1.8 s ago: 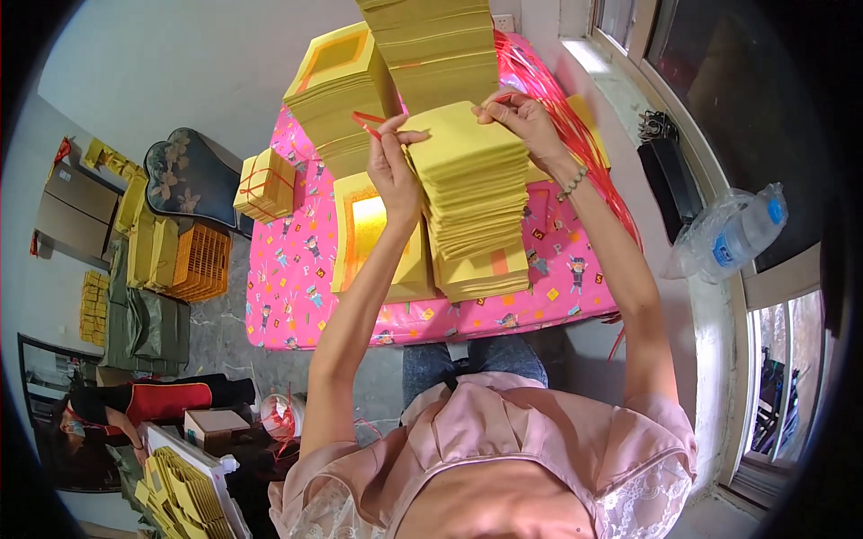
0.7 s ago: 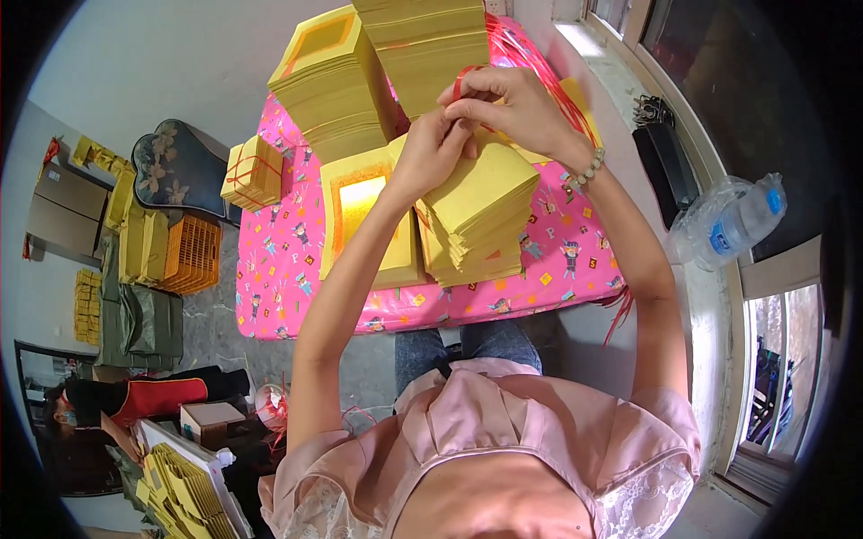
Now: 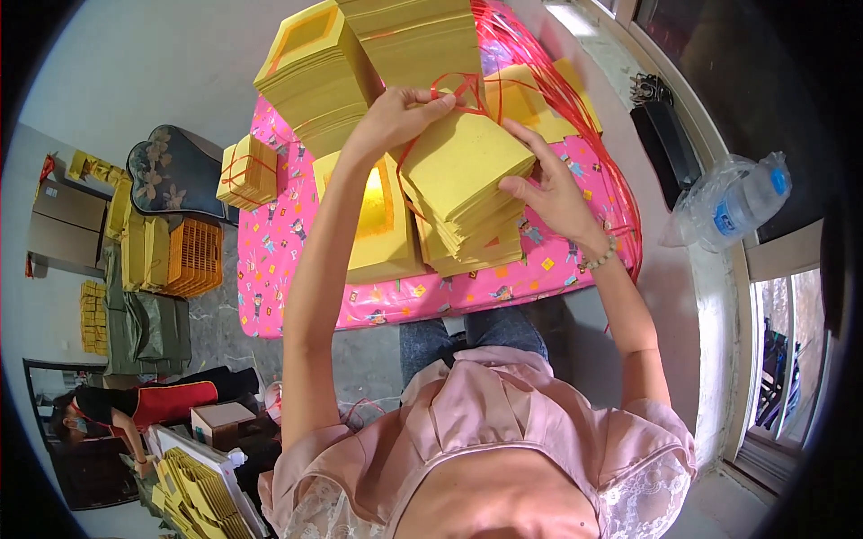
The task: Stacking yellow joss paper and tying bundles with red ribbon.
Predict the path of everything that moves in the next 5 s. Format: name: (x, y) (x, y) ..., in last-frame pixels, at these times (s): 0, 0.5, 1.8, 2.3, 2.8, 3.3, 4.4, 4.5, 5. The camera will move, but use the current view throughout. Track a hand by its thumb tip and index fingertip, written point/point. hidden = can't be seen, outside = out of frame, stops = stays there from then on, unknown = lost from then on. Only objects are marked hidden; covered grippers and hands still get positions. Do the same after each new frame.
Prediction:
stack of folded yellow joss paper: (462, 175) (459, 174) (469, 173) (472, 176) (472, 178) (466, 179) (459, 176) (461, 177) (444, 171)
red ribbon strip: (456, 102) (450, 102) (452, 96) (472, 115) (481, 124) (473, 163) (455, 149) (457, 148) (404, 182)
left hand: (453, 101)/(453, 114) (452, 96)/(454, 107) (449, 99)/(458, 108) (440, 130)/(452, 120) (431, 150)/(443, 140) (425, 148)/(439, 143) (420, 120)/(420, 133) (425, 128)/(427, 139) (377, 121)/(394, 124)
right hand: (496, 185)/(503, 124) (483, 207)/(504, 131) (468, 85)/(461, 101) (506, 94)/(506, 102) (521, 102)/(518, 105) (559, 214)/(549, 216) (512, 235)/(502, 238) (513, 234)/(503, 236) (536, 197)/(529, 189)

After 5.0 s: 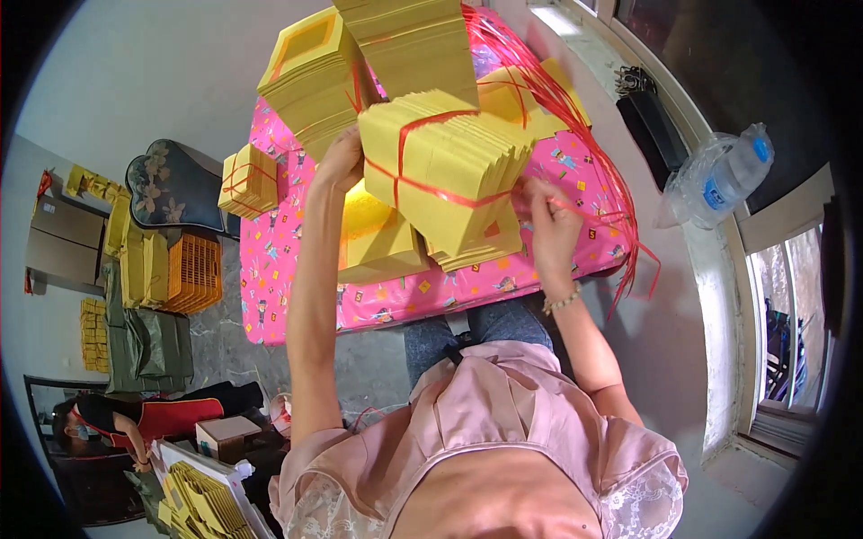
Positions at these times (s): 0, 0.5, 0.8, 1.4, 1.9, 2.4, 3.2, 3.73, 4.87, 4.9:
red ribbon strip: (405, 179) (451, 160) (452, 168) (447, 165) (441, 146) (440, 139) (441, 135) (441, 137) (449, 134) (449, 134)
left hand: (376, 123)/(392, 126) (364, 154)/(388, 142) (350, 149)/(371, 142) (392, 122)/(392, 136) (421, 135)/(418, 135) (419, 119)/(421, 133) (414, 133)/(416, 125) (413, 130)/(411, 120) (399, 142)/(399, 142) (398, 143)/(399, 143)
right hand: (531, 186)/(524, 180) (527, 141)/(518, 133) (529, 124)/(519, 120) (479, 123)/(479, 121) (431, 128)/(430, 122) (418, 118)/(417, 116) (439, 114)/(432, 116) (420, 121)/(427, 128) (450, 128)/(469, 122) (450, 129)/(469, 123)

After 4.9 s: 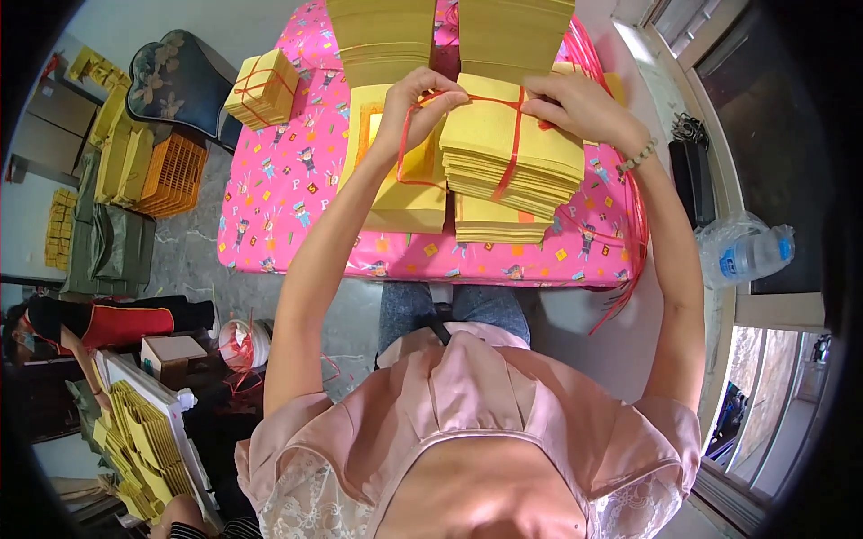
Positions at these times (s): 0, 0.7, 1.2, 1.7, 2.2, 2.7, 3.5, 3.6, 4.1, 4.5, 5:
stack of folded yellow joss paper: (512, 144) (516, 147) (509, 150) (509, 150) (509, 152) (495, 134) stops
red ribbon strip: (518, 108) (520, 110) (514, 111) (513, 108) (511, 129) (495, 106) (466, 85) stops
left hand: (461, 96)/(460, 96) (478, 73)/(477, 78) (486, 81)/(483, 84) (490, 78)/(495, 83) (488, 92)/(490, 89) (460, 68)/(460, 65) (427, 58)/(423, 56) stops
right hand: (524, 104)/(541, 105) (531, 109)/(549, 111) (519, 73)/(539, 67) (494, 62)/(500, 65) (505, 98)/(513, 104) (595, 156)/(592, 148) (527, 205)/(537, 201) (528, 200)/(536, 202) (531, 196)/(536, 201) (525, 191)/(535, 203) (525, 189)/(535, 204)

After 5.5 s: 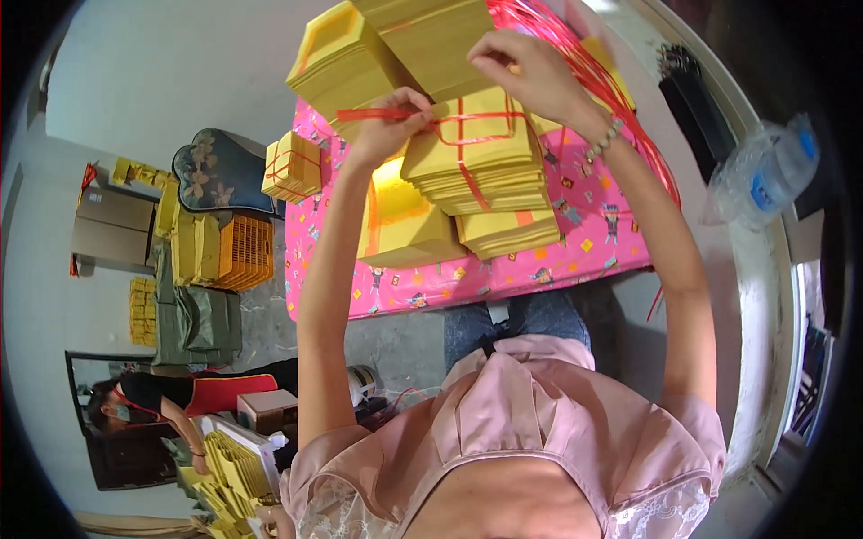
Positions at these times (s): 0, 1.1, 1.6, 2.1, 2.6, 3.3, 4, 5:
stack of folded yellow joss paper: (475, 151) (486, 161) (487, 159) (484, 158) (490, 152) (487, 151) (317, 219) (342, 280)
red ribbon strip: (460, 124) (475, 135) (472, 121) (471, 119) (482, 118) (480, 120) (296, 227) (335, 276)
left hand: (430, 115)/(427, 112) (436, 111)/(430, 105) (434, 110)/(427, 106) (428, 118)/(428, 115) (420, 141)/(418, 143) (430, 120)/(456, 127) (282, 260)/(296, 229) (321, 304)/(324, 301)
right hand: (479, 63)/(481, 57) (454, 119)/(464, 114) (452, 94)/(451, 85) (461, 102)/(468, 98) (487, 101)/(500, 97) (556, 118)/(536, 131) (343, 241)/(338, 155) (348, 297)/(315, 262)

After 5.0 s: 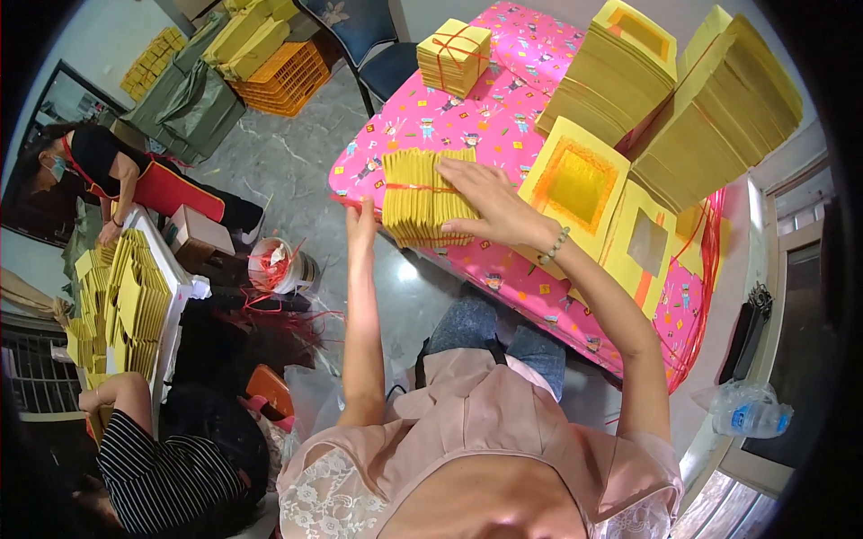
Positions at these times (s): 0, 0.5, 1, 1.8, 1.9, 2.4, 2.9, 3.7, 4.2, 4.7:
stack of folded yellow joss paper: (429, 197) (432, 196) (430, 194) (430, 184) (429, 182) (432, 177) (425, 144) (392, 133) (399, 94) (426, 91)
red ribbon strip: (425, 187) (432, 188) (430, 191) (431, 171) (431, 168) (432, 161) (432, 130) (387, 107) (395, 72) (432, 72)
left hand: (371, 194)/(368, 192) (429, 179)/(378, 143) (436, 193)/(388, 147) (431, 163)/(376, 131) (422, 162)/(370, 137) (425, 154)/(410, 137) (352, 162)/(387, 150) (361, 132)/(377, 137) (370, 86)/(393, 92) (448, 117)/(431, 95)
right hand: (447, 227)/(444, 165) (448, 177)/(472, 141) (440, 197)/(472, 146) (441, 173)/(476, 131) (437, 172)/(479, 133) (434, 162)/(457, 137) (388, 188)/(387, 139) (479, 316)/(473, 296) (520, 333)/(519, 315) (588, 339)/(590, 325)

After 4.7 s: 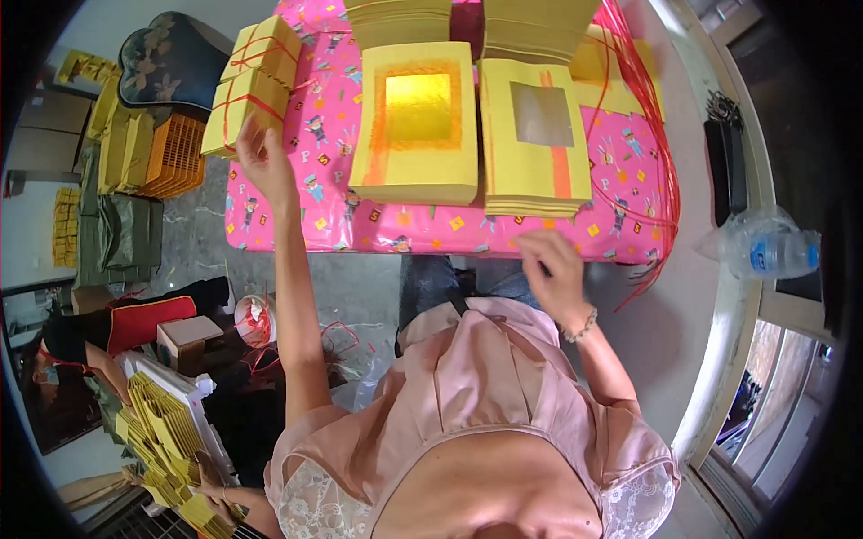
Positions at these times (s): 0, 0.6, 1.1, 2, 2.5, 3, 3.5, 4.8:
yellow joss paper sheets with silver foil: (538, 121) (538, 121) (535, 122) (535, 123) (538, 121) (535, 105) (525, 87) (523, 92)
left hand: (266, 132)/(242, 123) (523, 209)/(535, 175) (526, 201)/(523, 181) (530, 197)/(526, 178) (532, 180)/(533, 153) (524, 119)/(524, 87) (547, 153)/(545, 91) (552, 163)/(548, 97)
right hand: (527, 254)/(519, 241) (574, 204)/(573, 180) (575, 194)/(576, 187) (575, 188)/(576, 186) (582, 161)/(587, 156) (565, 106)/(571, 95) (544, 66)/(554, 61) (515, 66)/(513, 65)

